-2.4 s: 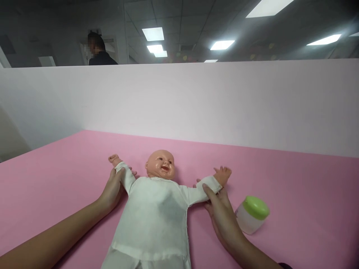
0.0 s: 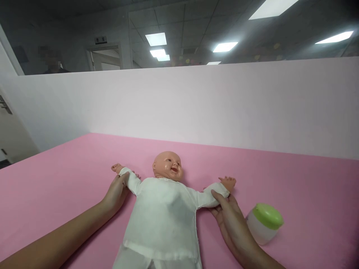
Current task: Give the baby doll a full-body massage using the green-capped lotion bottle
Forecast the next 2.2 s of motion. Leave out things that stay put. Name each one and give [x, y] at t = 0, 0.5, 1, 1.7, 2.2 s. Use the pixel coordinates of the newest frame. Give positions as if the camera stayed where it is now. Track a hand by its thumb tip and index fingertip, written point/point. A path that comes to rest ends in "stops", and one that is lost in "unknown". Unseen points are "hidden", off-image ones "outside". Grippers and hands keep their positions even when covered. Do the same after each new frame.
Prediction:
left hand: [131, 172]/[133, 172] [141, 197]/[154, 194] [132, 173]/[131, 170] [144, 191]/[152, 182] [132, 173]/[134, 172]
right hand: [212, 187]/[214, 184] [199, 213]/[185, 199] [212, 188]/[212, 186] [199, 213]/[186, 197] [212, 186]/[215, 185]

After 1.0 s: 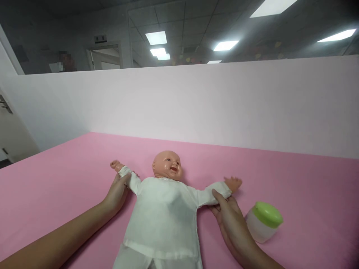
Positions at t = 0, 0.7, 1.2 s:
left hand: [132, 173]/[131, 170] [144, 191]/[152, 181] [133, 173]/[134, 172]
right hand: [212, 188]/[212, 186] [199, 212]/[186, 196] [212, 185]/[215, 184]

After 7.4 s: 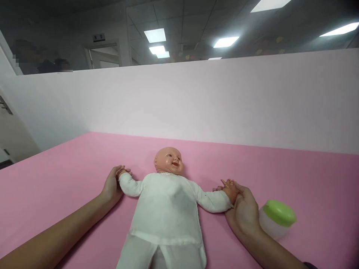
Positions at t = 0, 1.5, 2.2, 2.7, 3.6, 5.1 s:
right hand: [231, 182]/[227, 182] [208, 178]/[206, 171] [201, 205]/[200, 193] [200, 204]/[196, 198] [205, 181]/[213, 172] [208, 183]/[219, 165]

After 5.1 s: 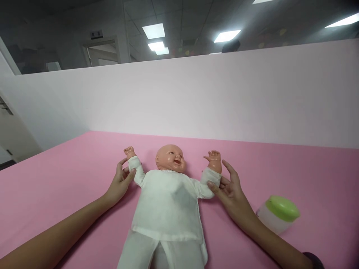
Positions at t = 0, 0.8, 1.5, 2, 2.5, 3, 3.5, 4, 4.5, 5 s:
left hand: [135, 167]/[130, 158] [138, 176]/[138, 168] [140, 173]/[140, 167] [139, 168]/[141, 163] [138, 173]/[138, 162] [137, 174]/[139, 167] [136, 168]/[130, 157] [136, 166]/[120, 157] [138, 186]/[137, 182] [137, 169]/[138, 163]
right hand: [209, 179]/[220, 161] [210, 189]/[213, 167] [210, 191]/[212, 171] [208, 176]/[205, 170] [205, 188]/[200, 174] [204, 191]/[199, 182] [207, 177]/[214, 165] [209, 176]/[219, 163] [201, 202]/[205, 209] [207, 180]/[202, 169]

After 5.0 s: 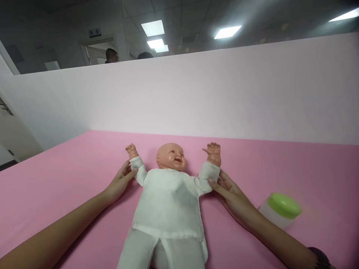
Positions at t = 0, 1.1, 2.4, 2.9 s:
left hand: [137, 168]/[139, 161] [137, 167]/[130, 152] [127, 161]/[129, 161] [130, 163]/[128, 162]
right hand: [208, 177]/[202, 167] [204, 185]/[198, 177] [226, 167]/[220, 165] [222, 173]/[217, 166]

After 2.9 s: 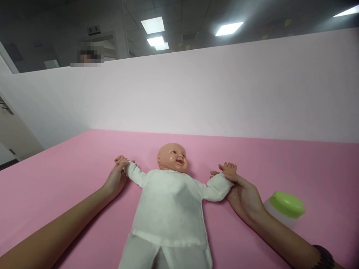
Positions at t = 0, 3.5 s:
baby doll in white outfit: [170, 203] [165, 178]
left hand: [130, 162]/[128, 161] [133, 168]/[131, 158]
right hand: [224, 172]/[218, 166] [191, 265]/[184, 248]

